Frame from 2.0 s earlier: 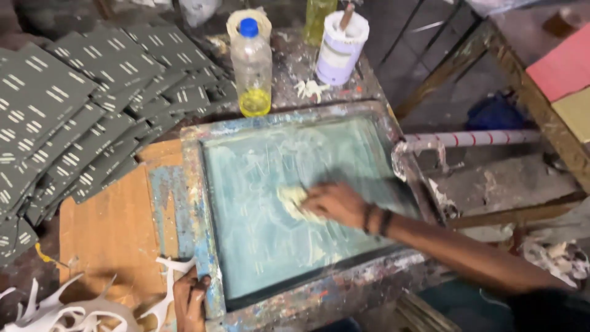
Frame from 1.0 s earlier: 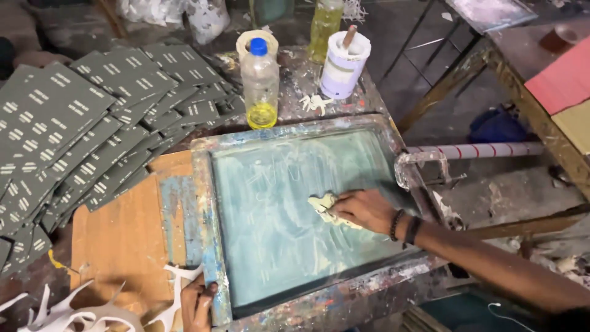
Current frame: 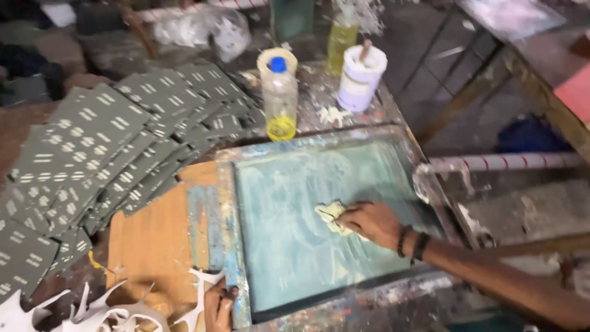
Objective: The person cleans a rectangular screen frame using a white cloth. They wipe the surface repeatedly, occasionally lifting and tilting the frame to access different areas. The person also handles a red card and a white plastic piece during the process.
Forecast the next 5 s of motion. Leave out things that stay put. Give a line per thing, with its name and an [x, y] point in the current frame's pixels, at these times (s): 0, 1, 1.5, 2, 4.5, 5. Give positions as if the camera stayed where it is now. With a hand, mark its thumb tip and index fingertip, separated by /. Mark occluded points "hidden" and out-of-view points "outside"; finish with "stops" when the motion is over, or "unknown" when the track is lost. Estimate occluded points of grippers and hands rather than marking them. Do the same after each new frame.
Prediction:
crumpled white cloth: [336, 218] [334, 189] [343, 224] [330, 188] [295, 166] [322, 155]
right hand: [342, 220]/[337, 218] [343, 192]/[333, 185] [348, 230]/[347, 227] [336, 198]/[334, 195] [307, 167]/[297, 162] [330, 159]/[327, 156]

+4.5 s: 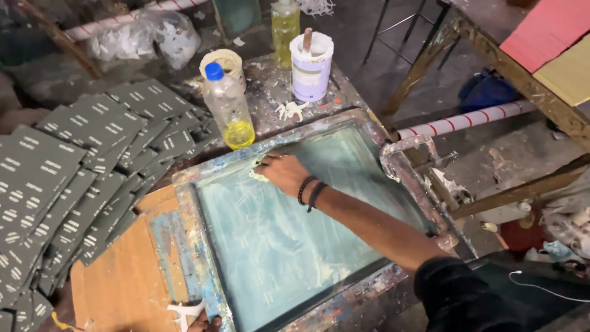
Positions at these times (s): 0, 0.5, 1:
crumpled white cloth: [262, 171] [289, 153] [336, 138]
right hand: [274, 169]/[263, 166] [298, 156]/[294, 154] [336, 139]/[333, 137]

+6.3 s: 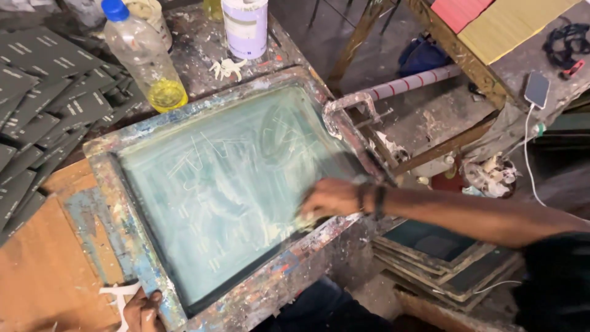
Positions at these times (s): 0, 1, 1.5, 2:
crumpled white cloth: [305, 219] [336, 198] [343, 185] [344, 185]
left hand: [154, 322]/[156, 304] outside/[161, 317] [153, 331]/[158, 313] outside/[161, 320]
right hand: [316, 215]/[308, 215] [347, 199]/[341, 199] [351, 181]/[345, 181] [351, 188]/[345, 189]

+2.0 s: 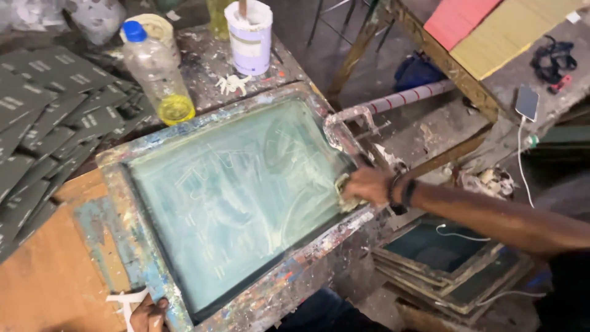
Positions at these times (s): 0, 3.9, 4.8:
crumpled white cloth: [348, 192] [346, 180] [335, 171]
right hand: [355, 194]/[349, 196] [353, 176]/[352, 176] [346, 183]/[339, 176]

